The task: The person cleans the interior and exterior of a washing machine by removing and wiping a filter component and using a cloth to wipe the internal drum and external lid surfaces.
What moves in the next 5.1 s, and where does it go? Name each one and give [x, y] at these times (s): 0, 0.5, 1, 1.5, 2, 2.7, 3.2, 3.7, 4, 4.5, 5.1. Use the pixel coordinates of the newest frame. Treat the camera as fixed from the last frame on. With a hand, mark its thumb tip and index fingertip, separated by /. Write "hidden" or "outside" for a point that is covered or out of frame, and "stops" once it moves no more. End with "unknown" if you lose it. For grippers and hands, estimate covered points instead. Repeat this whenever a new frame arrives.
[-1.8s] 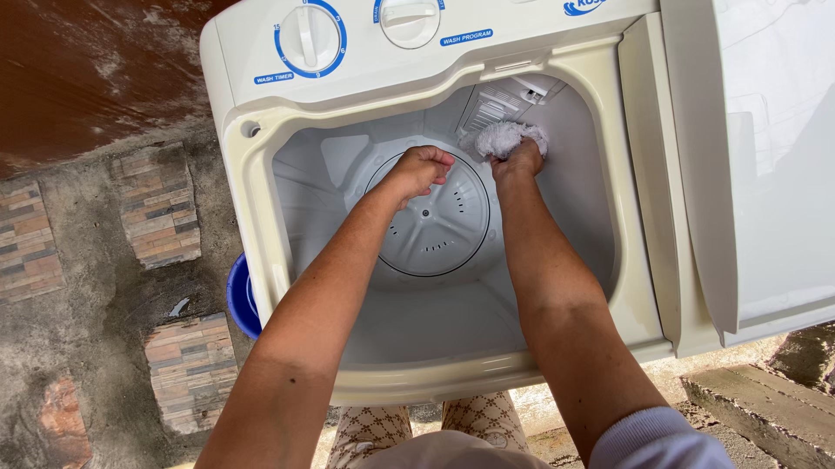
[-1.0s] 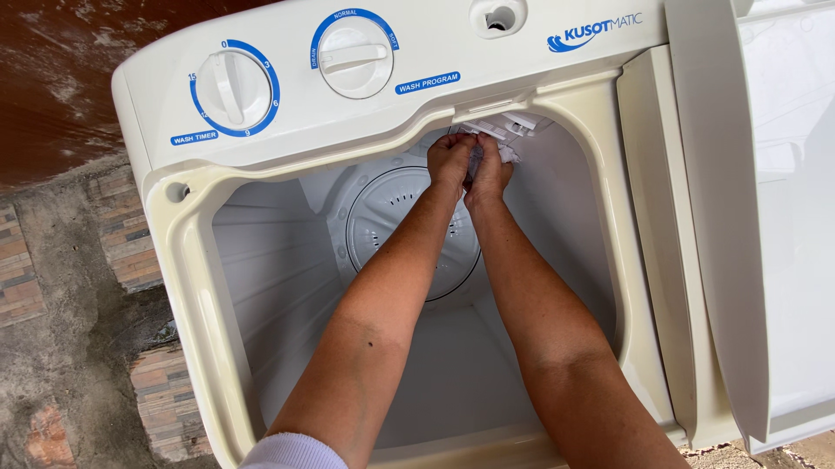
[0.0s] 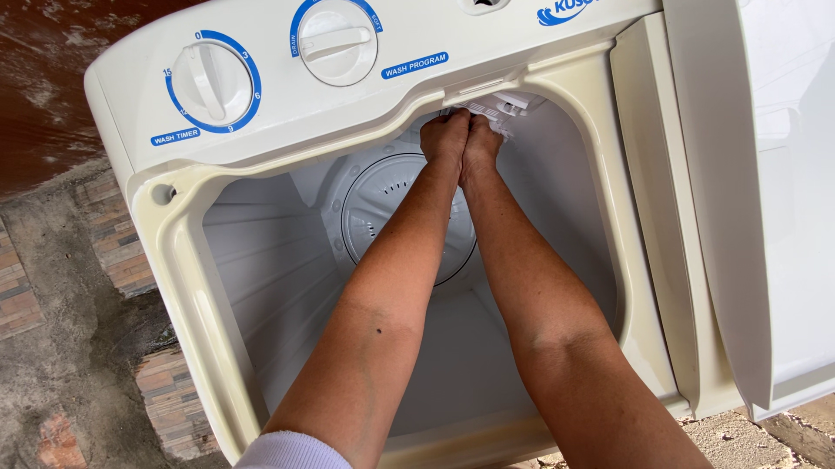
white cloth: [500, 128] [496, 129] [492, 129] [446, 191] [473, 204] [420, 194] [419, 211] [422, 196] [390, 191] [354, 222] [395, 217]
white plastic lint filter: hidden hidden hidden [451, 168] [414, 190] [393, 221] [387, 226] [383, 223] [362, 220] [350, 217] [366, 222]
left hand: [467, 112]/[469, 123] [466, 114]/[466, 118] [459, 113]/[460, 119] [440, 155]/[446, 164] [406, 205]/[403, 199] [401, 238]/[397, 225] [391, 247]/[383, 235] [363, 220]/[363, 220] [337, 211]/[349, 207] [341, 208]/[352, 204] [351, 213]/[354, 218]
right hand: [476, 119]/[461, 123] [471, 116]/[455, 120] [471, 117]/[455, 120] [451, 169]/[457, 167] [474, 205]/[474, 190] [435, 163]/[444, 163] [414, 181]/[433, 179] [410, 198]/[419, 190] [374, 213]/[376, 199] [336, 253]/[337, 233] [387, 185]/[389, 184]

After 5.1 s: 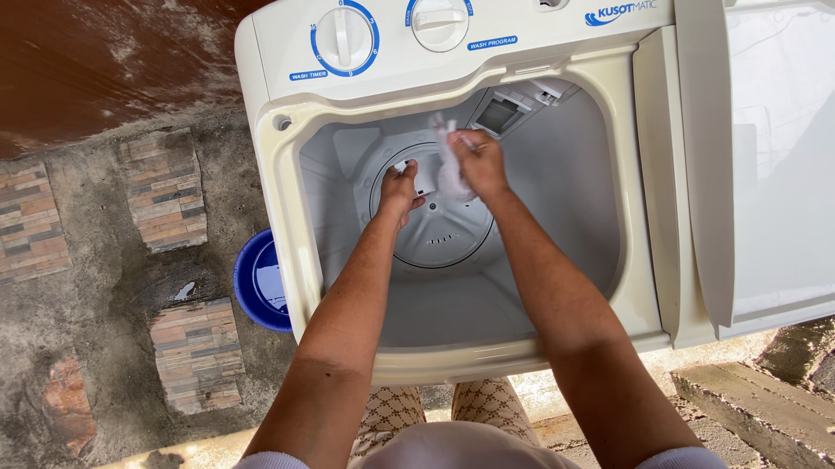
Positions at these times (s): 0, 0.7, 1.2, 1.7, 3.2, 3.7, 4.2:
white cloth: [451, 167] [477, 150] [467, 132] [471, 131] [496, 154] [502, 121] [498, 116]
white plastic lint filter: [420, 175] [435, 160] [445, 177] [447, 173] [405, 188] [421, 170] [427, 180]
left hand: [412, 163]/[409, 171] [406, 161]/[413, 166] [432, 177]/[428, 164] [431, 167]/[432, 158] [405, 178]/[392, 173] [426, 170]/[414, 162] [431, 178]/[420, 170]
right hand: [450, 138]/[449, 140] [465, 138]/[466, 122] [471, 173]/[463, 141] [467, 173]/[465, 142] [507, 143]/[504, 140] [487, 132]/[502, 121] [482, 118]/[501, 108]

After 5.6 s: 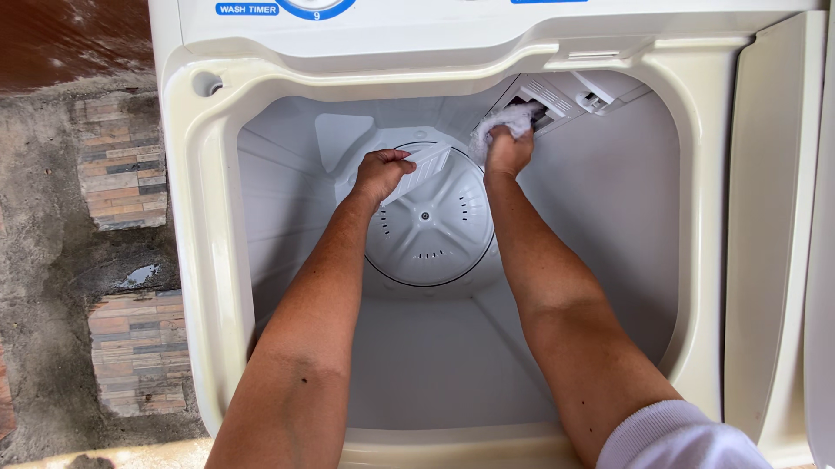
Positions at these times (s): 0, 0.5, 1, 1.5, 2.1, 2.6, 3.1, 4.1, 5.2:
white cloth: [502, 125] [504, 115] [480, 140] [454, 169] [447, 169] [442, 161] [488, 171] [474, 148] [477, 156]
white plastic lint filter: [417, 172] [419, 175] [422, 177] [418, 175] [417, 194] [433, 189] [448, 185] [437, 192] [440, 184]
left hand: [413, 168]/[411, 159] [417, 169]/[414, 160] [418, 171]/[415, 163] [433, 181]/[434, 163] [438, 167]/[442, 161] [426, 143]/[420, 134] [452, 194]/[456, 181] [439, 198]/[446, 182] [428, 196]/[440, 177]
right hand: [502, 127]/[511, 114] [529, 110]/[525, 104] [497, 123]/[510, 117] [463, 143]/[457, 148] [471, 166]/[467, 161] [448, 162]/[457, 163] [507, 135]/[515, 137] [506, 118]/[516, 112] [518, 122]/[525, 116]

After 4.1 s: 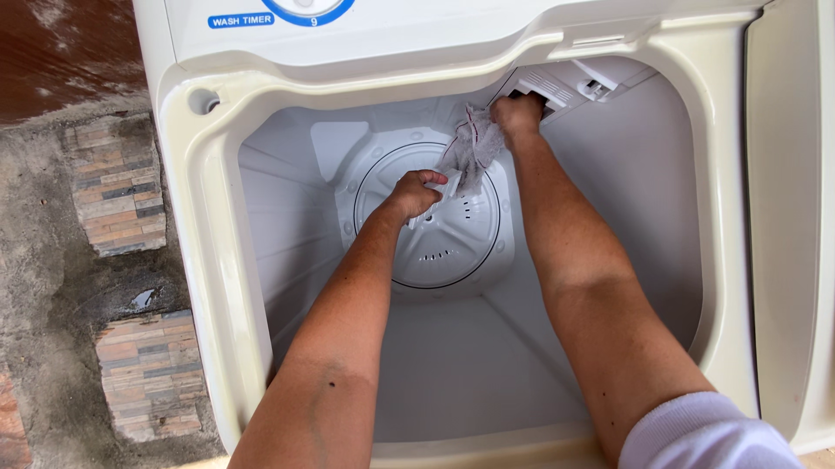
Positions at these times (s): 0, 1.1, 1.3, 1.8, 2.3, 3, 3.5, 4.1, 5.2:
white cloth: [472, 146] [475, 153] [477, 154] [461, 169] [464, 150] [485, 139] [469, 125] [472, 103] [455, 112]
white plastic lint filter: [438, 193] [441, 184] [433, 174] [450, 175] [480, 202] [573, 226] [520, 199] [518, 182] [513, 181]
left hand: [441, 199]/[446, 182] [430, 198]/[441, 177] [432, 176]/[436, 151] [455, 162]/[450, 154] [463, 159]/[464, 158] [483, 134]/[482, 131] [499, 112]/[494, 117] [505, 110]/[515, 86] [497, 105]/[500, 97]
right hand: [502, 112]/[512, 106] [515, 115]/[521, 109] [511, 124]/[508, 123] [468, 149]/[468, 149] [453, 192]/[483, 151] [540, 224]/[545, 212] [499, 197]/[509, 182] [496, 189]/[502, 165] [502, 183]/[513, 162]

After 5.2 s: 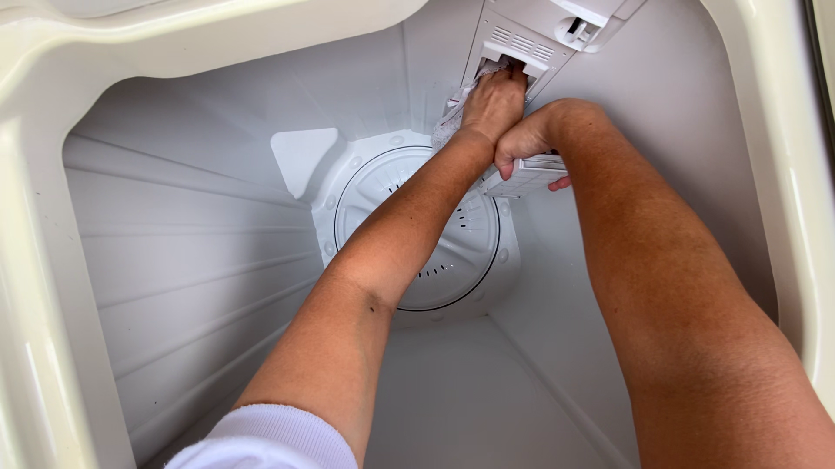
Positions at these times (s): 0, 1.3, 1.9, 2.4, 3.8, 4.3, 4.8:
white cloth: [459, 104] [523, 102] [519, 104] hidden [491, 124] [512, 88] [493, 108]
white plastic lint filter: [527, 175] [524, 205] [516, 205] [533, 195] [528, 193] [527, 190] [528, 198]
left hand: [509, 89]/[513, 80] [514, 87]/[520, 72] [506, 92]/[506, 70] [510, 93]/[526, 74] [485, 176]/[492, 115] [475, 132]/[519, 68] [471, 165]/[494, 99]
right hand: [509, 176]/[527, 151] [513, 208]/[522, 184] [506, 207]/[511, 178] [522, 194]/[533, 175] [513, 193]/[519, 178] [513, 193]/[522, 184] [517, 199]/[521, 188]

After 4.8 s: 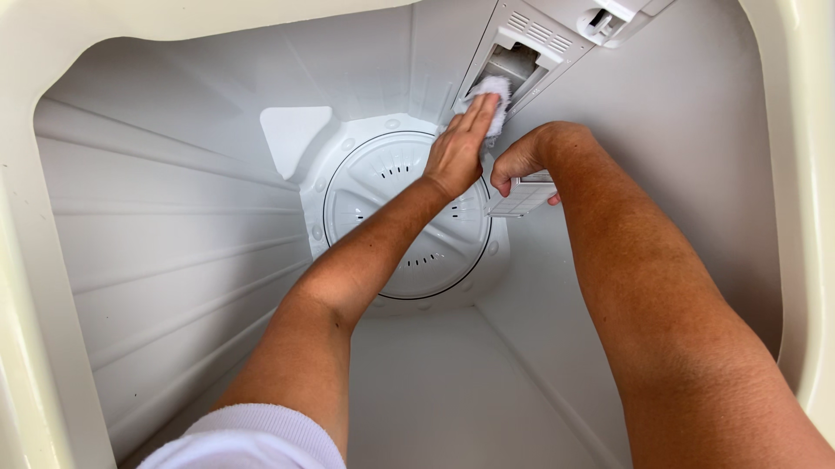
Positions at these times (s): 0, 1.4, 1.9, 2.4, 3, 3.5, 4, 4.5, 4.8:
white cloth: [491, 102] [431, 150] [508, 144] [529, 122] [416, 186] [468, 181] [452, 195] [458, 135] [468, 152]
white plastic lint filter: [522, 195] [519, 227] [520, 229] [508, 223] [461, 195] [403, 182] [393, 178] [379, 187] [377, 193]
left hand: [466, 159]/[493, 93] [457, 166]/[465, 130] [498, 151]/[505, 115] [510, 134]/[531, 75] [407, 184]/[400, 159] [408, 151]/[418, 166] [405, 173]/[396, 167] [388, 182]/[380, 172] [387, 189]/[380, 180]
right hand: [511, 196]/[516, 184] [507, 230]/[512, 211] [510, 232]/[514, 209] [499, 229]/[506, 197] [468, 183]/[461, 189] [405, 190]/[415, 170] [473, 168]/[475, 172] [474, 117]/[483, 104] [513, 123]/[517, 113]

